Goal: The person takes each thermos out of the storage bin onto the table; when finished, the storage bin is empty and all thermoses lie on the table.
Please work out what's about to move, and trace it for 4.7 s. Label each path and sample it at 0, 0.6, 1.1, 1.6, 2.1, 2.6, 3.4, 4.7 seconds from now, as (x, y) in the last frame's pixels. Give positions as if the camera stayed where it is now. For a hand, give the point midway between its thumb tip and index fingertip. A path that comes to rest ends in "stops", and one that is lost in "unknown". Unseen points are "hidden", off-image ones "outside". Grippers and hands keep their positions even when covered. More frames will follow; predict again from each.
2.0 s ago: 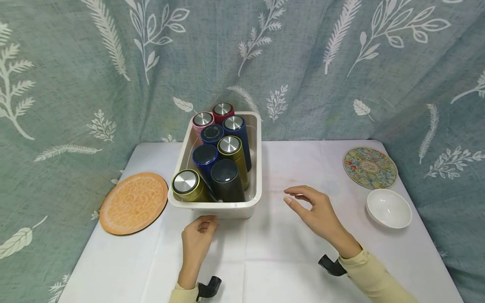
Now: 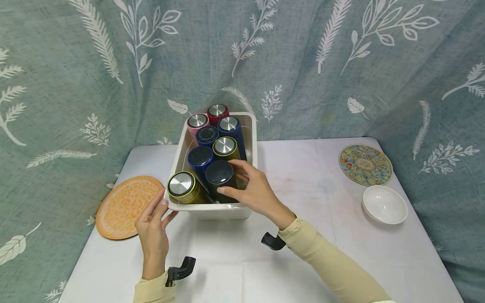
black thermos: (223, 183) (220, 183) (225, 177) (246, 160) (287, 134) (319, 134) (332, 138) (330, 138)
right hand: (214, 176) (207, 178) (213, 169) (242, 144) (293, 113) (321, 111) (335, 116) (334, 115)

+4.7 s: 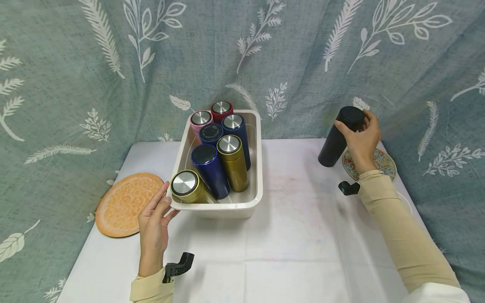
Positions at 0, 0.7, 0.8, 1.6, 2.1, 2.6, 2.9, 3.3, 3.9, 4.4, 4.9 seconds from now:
right hand: (340, 114) (329, 102) (319, 104) (244, 150) (209, 171) (194, 180) (189, 182) (183, 184) (178, 185) stops

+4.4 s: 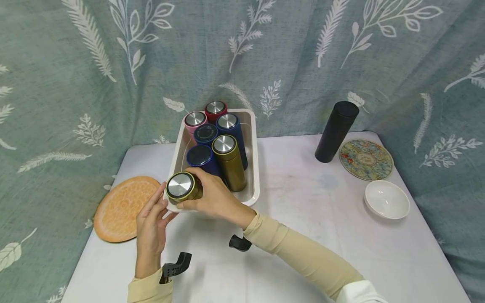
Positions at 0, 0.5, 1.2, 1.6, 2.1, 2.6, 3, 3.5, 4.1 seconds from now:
gold thermos with silver lid: (186, 189) (186, 188) (187, 188) (190, 184) (189, 179) (197, 173) (214, 158) (243, 145) (277, 128)
right hand: (173, 188) (171, 189) (174, 188) (175, 184) (174, 177) (183, 164) (203, 144) (237, 124) (274, 104)

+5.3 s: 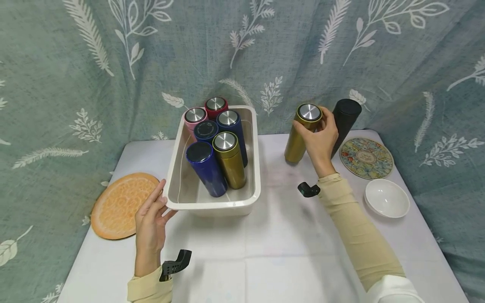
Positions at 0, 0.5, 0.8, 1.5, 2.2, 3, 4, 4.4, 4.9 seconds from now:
right hand: (296, 114) (297, 113) (298, 113) (296, 111) (295, 111) (295, 102) (240, 130) (229, 142) (224, 145)

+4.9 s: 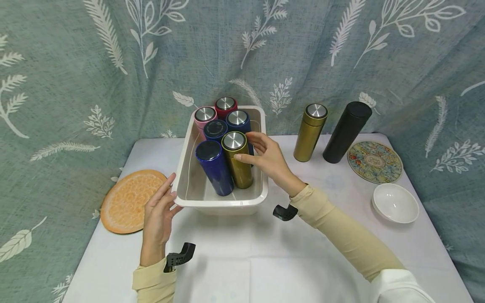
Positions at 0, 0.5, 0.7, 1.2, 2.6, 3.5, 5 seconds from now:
gold thermos with silver lid: (239, 160) (239, 160) (238, 160) (238, 161) (242, 149) (257, 124) (284, 127)
right hand: (233, 144) (229, 143) (227, 143) (224, 144) (231, 128) (255, 97) (274, 98)

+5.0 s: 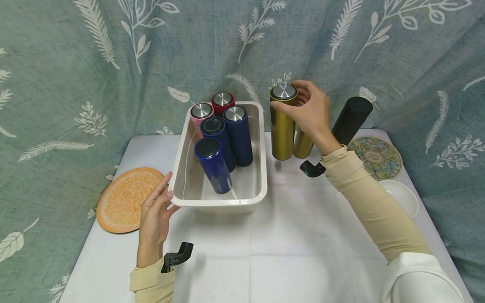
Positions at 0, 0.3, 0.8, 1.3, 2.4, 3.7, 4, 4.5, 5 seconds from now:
right hand: (273, 94) (270, 100) (270, 104) (270, 104) (271, 105) (232, 132) (217, 148) (207, 153) (204, 152)

